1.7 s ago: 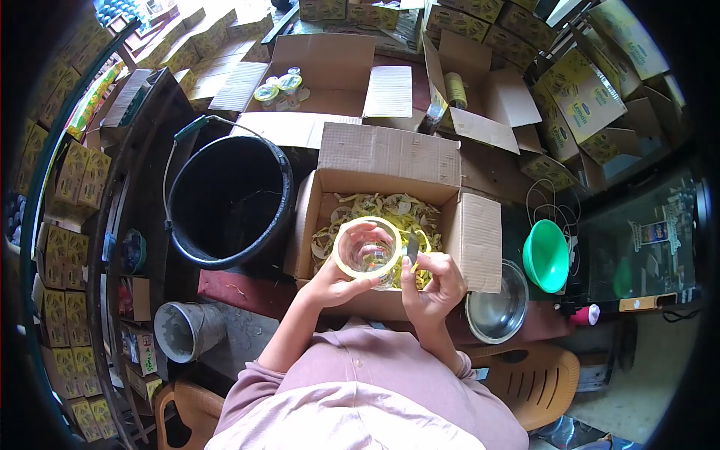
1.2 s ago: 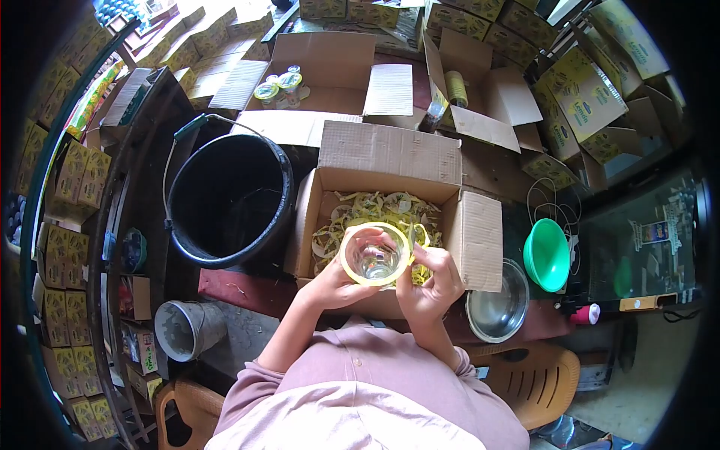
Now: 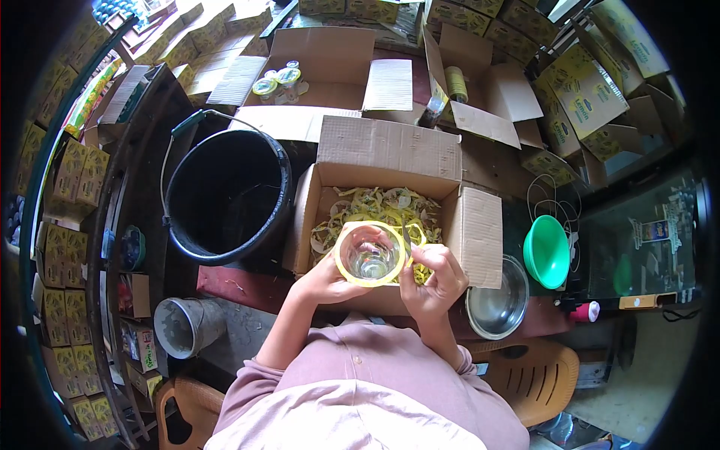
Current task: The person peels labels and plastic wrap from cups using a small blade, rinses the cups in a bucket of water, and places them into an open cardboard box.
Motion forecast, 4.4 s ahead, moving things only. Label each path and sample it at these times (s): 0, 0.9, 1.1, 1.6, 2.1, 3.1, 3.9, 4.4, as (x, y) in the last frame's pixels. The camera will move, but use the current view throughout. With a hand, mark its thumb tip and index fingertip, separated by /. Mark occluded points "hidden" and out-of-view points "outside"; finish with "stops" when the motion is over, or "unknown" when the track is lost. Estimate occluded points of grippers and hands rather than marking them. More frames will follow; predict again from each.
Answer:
clear plastic cup with yellow rim: (370, 254) (371, 258) (376, 263) (354, 259) (346, 270) (267, 290) (239, 250) (273, 213)
small metal blade: (406, 240) (407, 244) (406, 239) (401, 257) (431, 241) (463, 277) (363, 251) (464, 279)
left hand: (379, 284)/(379, 231) (377, 288)/(382, 237) (376, 293)/(384, 239) (349, 292)/(366, 232) (331, 295)/(363, 230) (285, 319)/(291, 245) (278, 282)/(256, 217) (263, 196)/(285, 173)
right hand: (406, 260)/(410, 249) (408, 262)/(412, 252) (409, 257)/(414, 247) (413, 265)/(428, 219) (432, 257)/(444, 235) (461, 279)/(478, 268) (348, 271)/(364, 262) (462, 278)/(477, 275)

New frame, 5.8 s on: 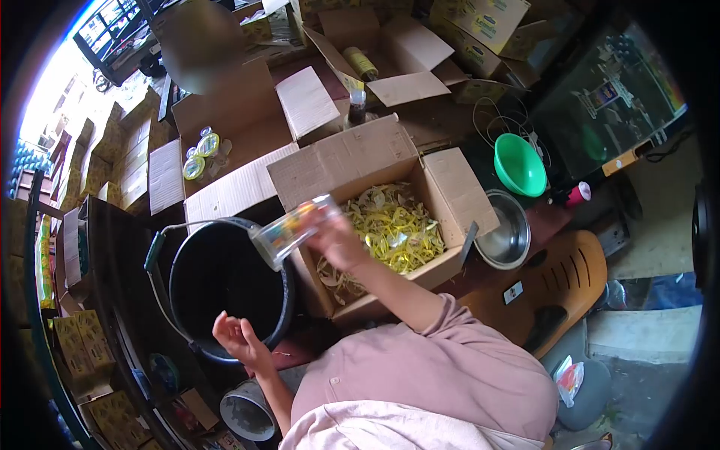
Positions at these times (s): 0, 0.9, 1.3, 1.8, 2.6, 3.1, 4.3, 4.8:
clear plastic cup with yellow rim: (292, 229) (356, 109) (357, 111) (356, 102) stops
small metal blade: (468, 242) (468, 242) (468, 242) (468, 242) (468, 242) (468, 242) (474, 230) (438, 217)
plastic cup with yellow lemon lid: (209, 145) (209, 145) (209, 145) (209, 145) (227, 137) (283, 332) (215, 317) (217, 316)
left hand: (244, 321)/(224, 313) (250, 311)/(237, 308) (244, 318)/(234, 315) (219, 331)/(217, 332) (224, 332)/(211, 333) (264, 348)/(271, 306) (238, 312)/(200, 310) (240, 314)/(197, 316)
right hand: (313, 210)/(311, 204) (349, 121)/(354, 105) (352, 125)/(356, 106) (273, 99)/(274, 103) (234, 145)/(215, 124) (308, 360)/(309, 337) (471, 234)/(476, 235) (440, 225)/(440, 214)

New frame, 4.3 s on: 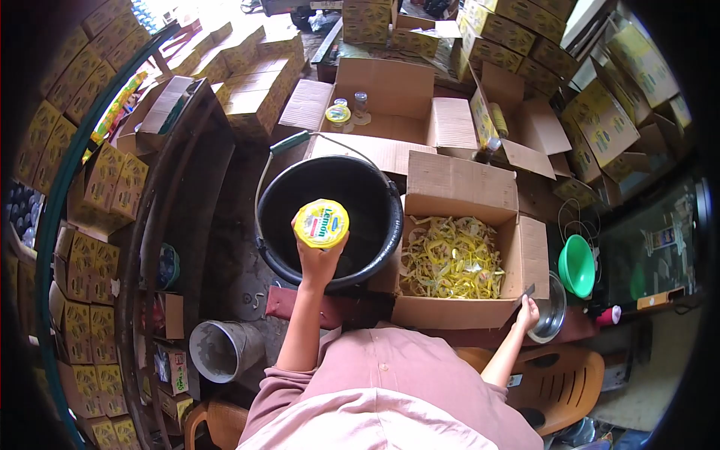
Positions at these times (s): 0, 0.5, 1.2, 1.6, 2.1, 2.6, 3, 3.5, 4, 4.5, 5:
small metal blade: (528, 294) (518, 256) (314, 219) (311, 221) (311, 223) (325, 231) (344, 240) (320, 232) (318, 232) (326, 234) (380, 216)
plastic cup with yellow lemon lid: (322, 225) (323, 225) (328, 225) (329, 226) (331, 226) (331, 225) (332, 225) (337, 231) (337, 232) (340, 231) (344, 228)
left hand: (347, 234)/(314, 209) (346, 237)/(305, 213) (349, 233)/(313, 210) (351, 234)/(313, 210) (351, 233)/(316, 210) (352, 234)/(316, 209) (352, 236)/(317, 208) (354, 248)/(337, 212) (355, 250)/(339, 213) (356, 249)/(340, 213) (356, 242)/(340, 212)
right hand: (525, 295)/(527, 298) (520, 264)/(523, 257) (346, 228)/(334, 211) (342, 232)/(331, 217) (341, 235)/(331, 221) (362, 247)/(349, 234) (381, 252)/(365, 241) (361, 227)/(337, 227) (360, 231)/(337, 231) (361, 232)/(343, 231) (414, 214)/(396, 211)

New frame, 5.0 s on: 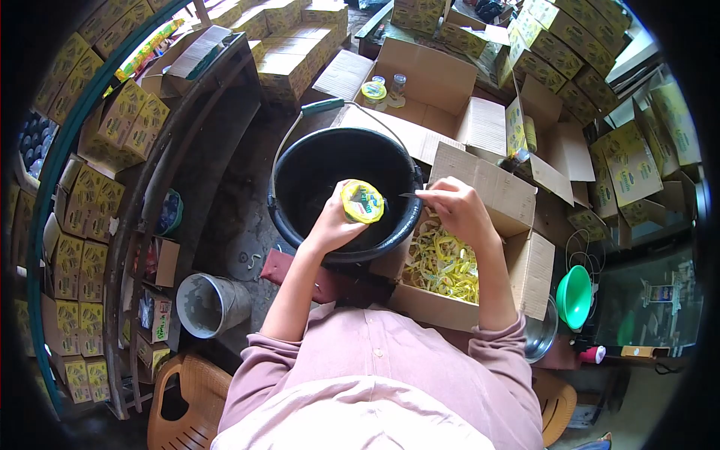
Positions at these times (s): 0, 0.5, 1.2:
small metal blade: (409, 196) (451, 245) (449, 255)
plastic cup with yellow lemon lid: (362, 202) (323, 208) (314, 199)
left hand: (372, 219)/(361, 186) (344, 223)/(341, 194) (331, 220)/(334, 190)
right hand: (437, 203)/(421, 196) (460, 256)/(459, 244) (456, 268)/(456, 255)

